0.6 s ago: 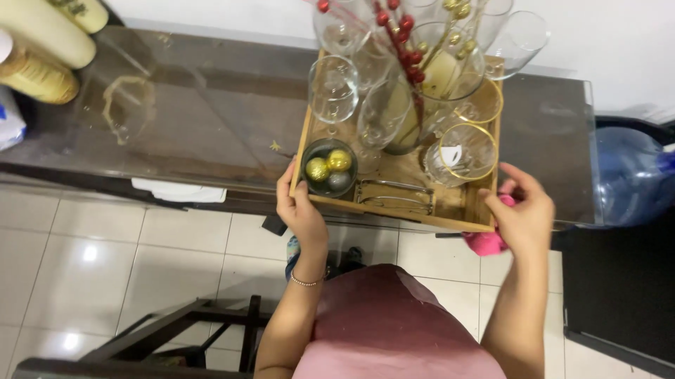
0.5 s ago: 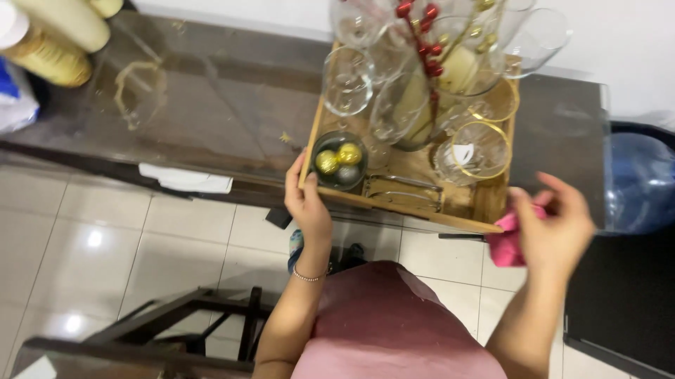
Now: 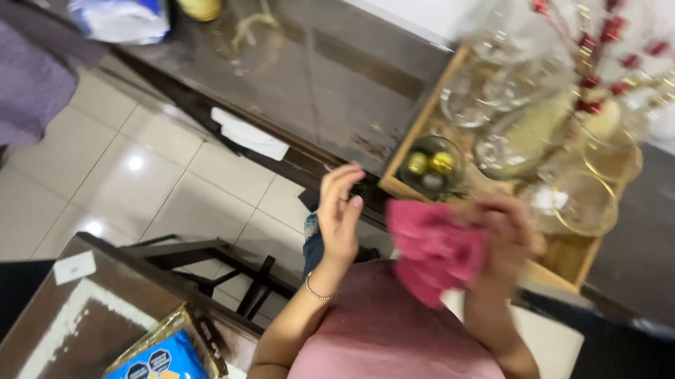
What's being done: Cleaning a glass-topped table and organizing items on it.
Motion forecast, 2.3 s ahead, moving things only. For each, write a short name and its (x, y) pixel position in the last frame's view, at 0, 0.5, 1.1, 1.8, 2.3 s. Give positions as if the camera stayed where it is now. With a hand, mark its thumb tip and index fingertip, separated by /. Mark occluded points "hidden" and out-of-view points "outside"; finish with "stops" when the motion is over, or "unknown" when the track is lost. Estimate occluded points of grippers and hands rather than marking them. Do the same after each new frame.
pink cleaning cloth: (436, 248) (237, 185) (248, 73) (193, 125) (225, 81)
left hand: (358, 197)/(360, 172) (234, 169)/(235, 141) (169, 116)/(172, 102) (132, 107)/(136, 103) (156, 68)/(158, 62)
right hand: (489, 214)/(475, 208) (236, 210)/(222, 167) (230, 92)/(246, 66) (205, 123)/(194, 120) (207, 103)/(222, 68)

